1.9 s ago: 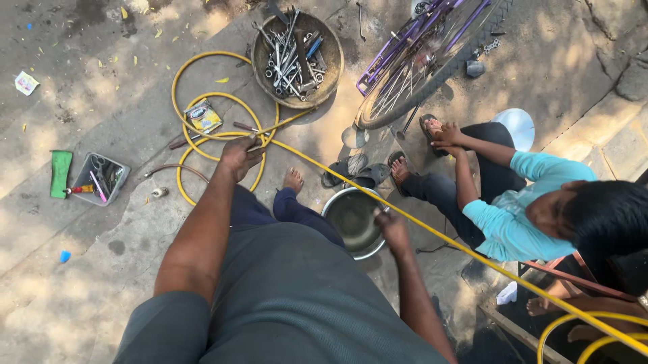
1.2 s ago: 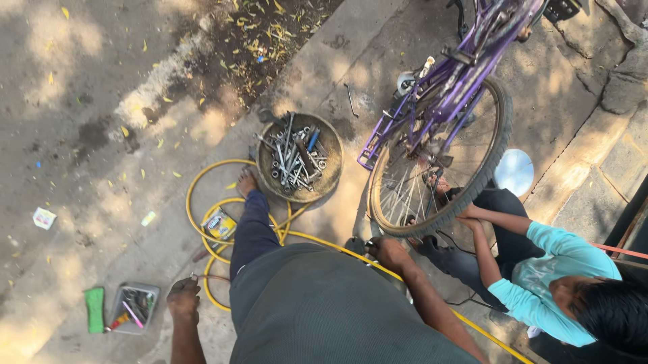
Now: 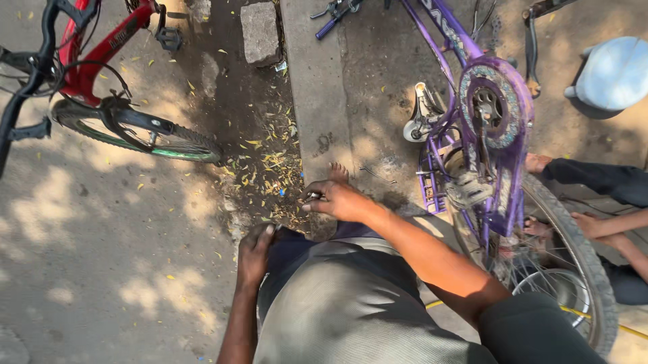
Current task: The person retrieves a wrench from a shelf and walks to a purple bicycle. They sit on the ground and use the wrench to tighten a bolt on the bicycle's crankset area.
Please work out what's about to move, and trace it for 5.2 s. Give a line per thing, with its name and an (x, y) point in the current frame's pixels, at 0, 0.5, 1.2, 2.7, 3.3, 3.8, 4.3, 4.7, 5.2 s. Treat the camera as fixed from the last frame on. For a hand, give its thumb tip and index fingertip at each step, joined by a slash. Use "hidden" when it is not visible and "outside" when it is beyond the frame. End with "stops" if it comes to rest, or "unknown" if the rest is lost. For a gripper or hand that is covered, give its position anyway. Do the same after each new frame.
small steel wrench: (314, 195) (318, 176) (323, 150) (224, 203) (352, 207) (391, 196) (431, 185) (423, 164) (423, 157)
left hand: (267, 230)/(272, 227) (343, 133)/(340, 140) (309, 114)/(302, 120) (254, 129)/(250, 129) (419, 133)/(425, 108) (423, 131)/(429, 105) (419, 134)/(427, 115) (420, 151)/(421, 152) (424, 147)/(419, 148)
right hand: (309, 210)/(308, 199) (347, 159)/(351, 148) (315, 135)/(316, 128) (215, 210)/(217, 199) (353, 201)/(353, 200) (431, 209)/(430, 208) (431, 184)/(432, 184) (423, 155)/(424, 154) (424, 151)/(422, 151)

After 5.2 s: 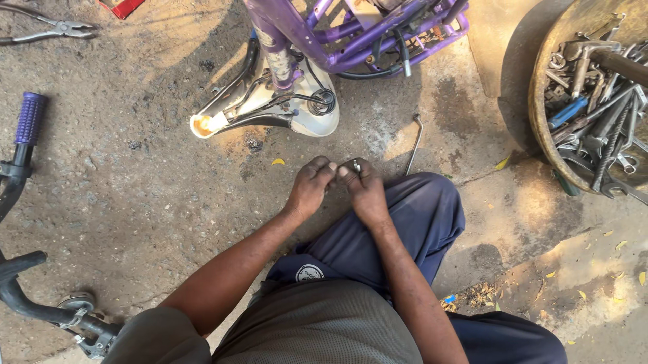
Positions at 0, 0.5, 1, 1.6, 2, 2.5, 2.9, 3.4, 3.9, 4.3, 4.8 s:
small steel wrench: (356, 167) (364, 171) (369, 168) (352, 168) (336, 150) (338, 151) (337, 148) (338, 152) (339, 148) stops
left hand: (333, 166)/(335, 177) (337, 170)/(339, 177) (339, 166)/(343, 174) (317, 117)/(322, 115) (320, 106)/(318, 98) (317, 106)/(318, 97) (316, 99)/(318, 96) (317, 102)/(320, 99) (322, 94)/(324, 86) (313, 92)/(315, 86) (322, 102)/(327, 93)
right hand: (342, 168)/(342, 171) (349, 176)/(353, 168) (356, 174)/(358, 166) (347, 170)/(347, 141) (341, 159)/(332, 123) (341, 160)/(334, 122) (340, 158)/(333, 122) (339, 157)/(334, 125) (342, 154)/(336, 120) stops

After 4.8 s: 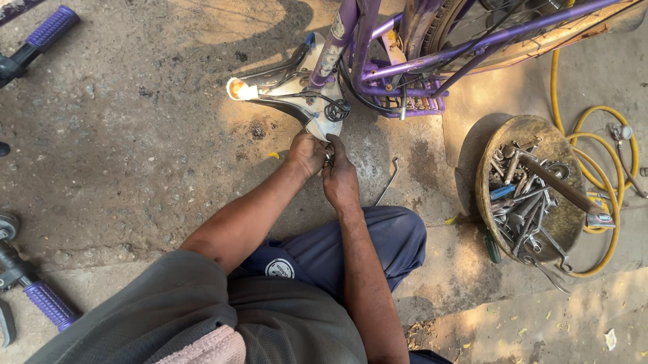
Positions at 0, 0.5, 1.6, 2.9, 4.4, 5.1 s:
small steel wrench: (328, 158) (335, 152) hidden (364, 152) (364, 152) (371, 113)
thin wire pick: hidden hidden hidden (340, 141) (354, 123) (351, 109)
left hand: (325, 117)/(329, 112) (314, 130)/(331, 120) (316, 126)/(324, 113) (320, 121)/(336, 114) (326, 119)/(341, 112) (329, 121)/(341, 111)
right hand: (328, 164)/(332, 133) (335, 158)/(340, 128) (330, 105)/(330, 103) (348, 144)/(352, 144) (363, 129)/(361, 131) (358, 112)/(359, 111)

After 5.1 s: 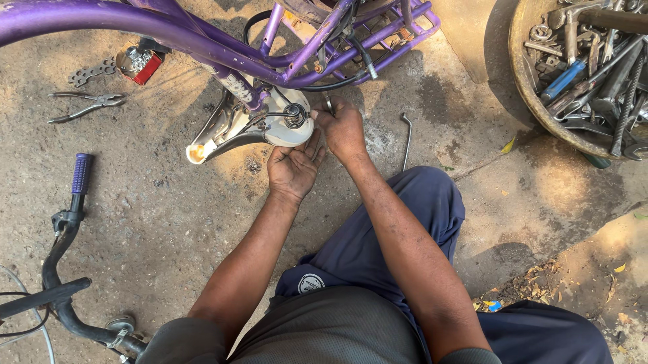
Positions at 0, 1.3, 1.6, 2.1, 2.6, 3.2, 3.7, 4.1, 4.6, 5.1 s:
small steel wrench: (329, 106) (343, 106) (339, 103) (331, 99) (335, 101) (330, 101) (324, 108) (339, 104) (341, 117) (329, 121)
thin wire pick: (306, 114) (310, 113) (312, 112) (310, 109) (309, 110) (308, 109) (306, 112) (314, 107) (319, 125) hidden
left hand: (290, 139)/(303, 119) (296, 139)/(310, 119) (297, 138)/(311, 119) (297, 137)/(311, 120) (297, 137)/(311, 118) (296, 139)/(312, 117) (264, 133)/(304, 116) (286, 135)/(297, 117) (289, 134)/(300, 116) (293, 127)/(307, 111)
right hand: (314, 113)/(317, 111) (324, 114)/(325, 111) (325, 108)/(326, 107) (316, 108)/(318, 106) (317, 109)/(318, 107) (317, 107)/(317, 106) (313, 114)/(316, 109) (329, 109)/(331, 107) (329, 122)/(332, 115) (313, 118)/(318, 116)

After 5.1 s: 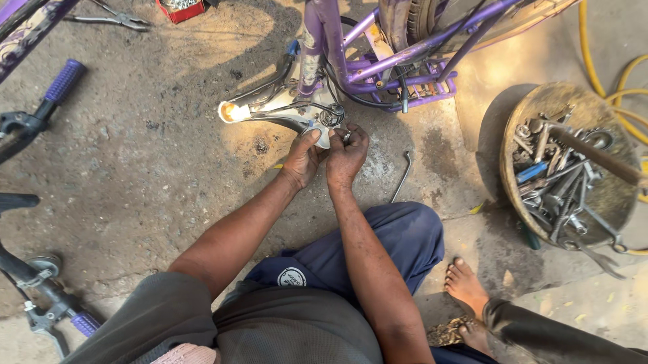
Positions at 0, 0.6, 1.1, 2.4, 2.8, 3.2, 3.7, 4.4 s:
small steel wrench: (345, 135) (332, 134) (342, 132) (365, 150) (370, 127) (367, 123) (368, 115) (364, 110)
thin wire pick: hidden hidden hidden (348, 129) (345, 119) (339, 114) stops
right hand: (333, 127)/(336, 127) (321, 124)/(339, 120) (324, 127)/(328, 122) (359, 136)/(360, 128) (355, 124)/(355, 123) (353, 117)/(355, 117) (355, 112)/(358, 113) (349, 110)/(354, 108)

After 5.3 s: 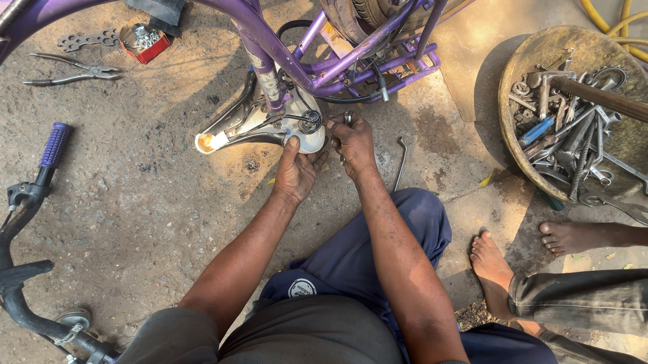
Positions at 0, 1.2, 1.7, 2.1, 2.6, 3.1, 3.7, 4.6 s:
small steel wrench: (346, 126) (346, 111) (345, 117) (351, 134) (350, 132) (342, 128) (345, 126) (332, 126)
right hand: (328, 123)/(333, 122) (328, 111)/(331, 111) (327, 116)/(330, 115) (338, 120)/(339, 121) (332, 124)/(333, 126) (327, 125)/(330, 126) (327, 123)/(327, 124) (318, 124)/(319, 125)

